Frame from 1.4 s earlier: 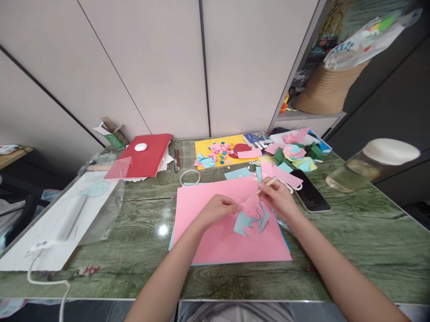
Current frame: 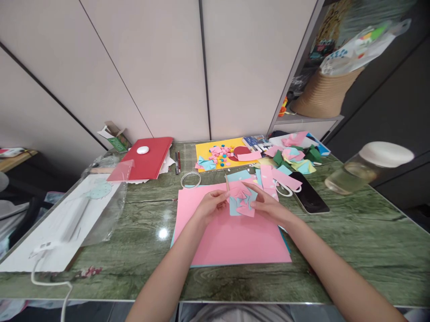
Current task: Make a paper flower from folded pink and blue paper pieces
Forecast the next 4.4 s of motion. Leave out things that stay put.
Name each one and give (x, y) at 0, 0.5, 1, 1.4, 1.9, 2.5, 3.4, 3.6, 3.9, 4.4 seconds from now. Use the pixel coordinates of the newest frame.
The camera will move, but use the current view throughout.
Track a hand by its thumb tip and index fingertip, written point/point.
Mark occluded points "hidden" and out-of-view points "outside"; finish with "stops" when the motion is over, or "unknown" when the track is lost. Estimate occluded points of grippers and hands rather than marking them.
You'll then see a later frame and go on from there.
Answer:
left hand: (230, 193)/(230, 197) (230, 192)/(230, 193) (231, 192)/(228, 190) (231, 193)/(229, 191) (231, 192)/(227, 190) (231, 193)/(228, 188) (232, 196)/(229, 191) stops

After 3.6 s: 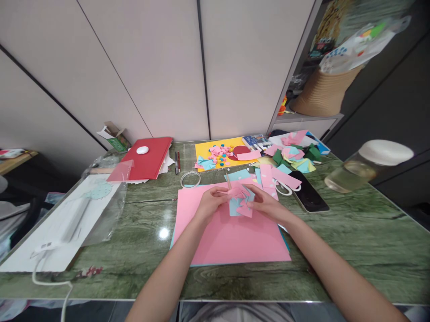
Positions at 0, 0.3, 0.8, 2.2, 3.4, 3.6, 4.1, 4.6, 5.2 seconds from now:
pink and blue paper flower: (242, 199) (242, 199) (241, 200) (237, 208) (236, 208) (235, 208) (233, 205) stops
thin wooden stick: hidden hidden hidden (240, 188) (249, 188) stops
right hand: (246, 203)/(240, 186) (247, 203)/(241, 186) (247, 203)/(241, 186) (251, 192)/(247, 190) (263, 184)/(259, 185) (264, 183)/(260, 184) (265, 183)/(261, 183) (265, 181)/(261, 183) (263, 187)/(262, 182)

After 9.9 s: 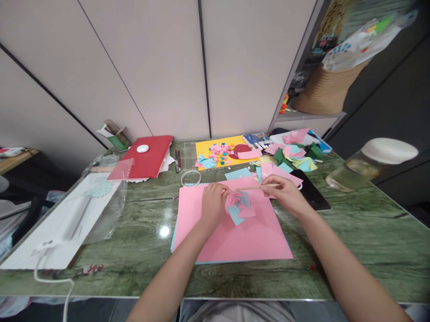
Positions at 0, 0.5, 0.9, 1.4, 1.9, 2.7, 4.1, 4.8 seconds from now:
pink and blue paper flower: (240, 207) (240, 207) (240, 207) (240, 206) (240, 206) (234, 201) (235, 197) (234, 204)
right hand: (262, 188)/(263, 186) (262, 187)/(263, 188) (262, 187)/(263, 189) (262, 186)/(264, 190) (262, 186)/(265, 191) (261, 185)/(261, 181) (246, 196)/(242, 181) (245, 194)/(236, 190)

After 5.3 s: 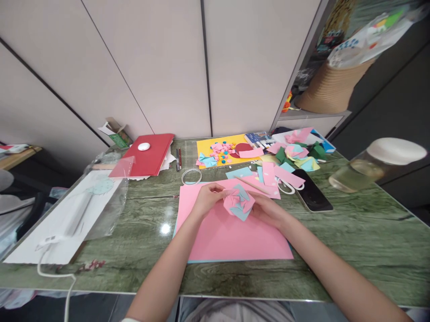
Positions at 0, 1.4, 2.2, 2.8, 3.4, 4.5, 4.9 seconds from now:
right hand: (245, 196)/(237, 194) (246, 193)/(239, 192) (248, 194)/(241, 184) (248, 193)/(241, 183) (248, 194)/(241, 183) (248, 193)/(242, 189) (247, 193)/(241, 191)

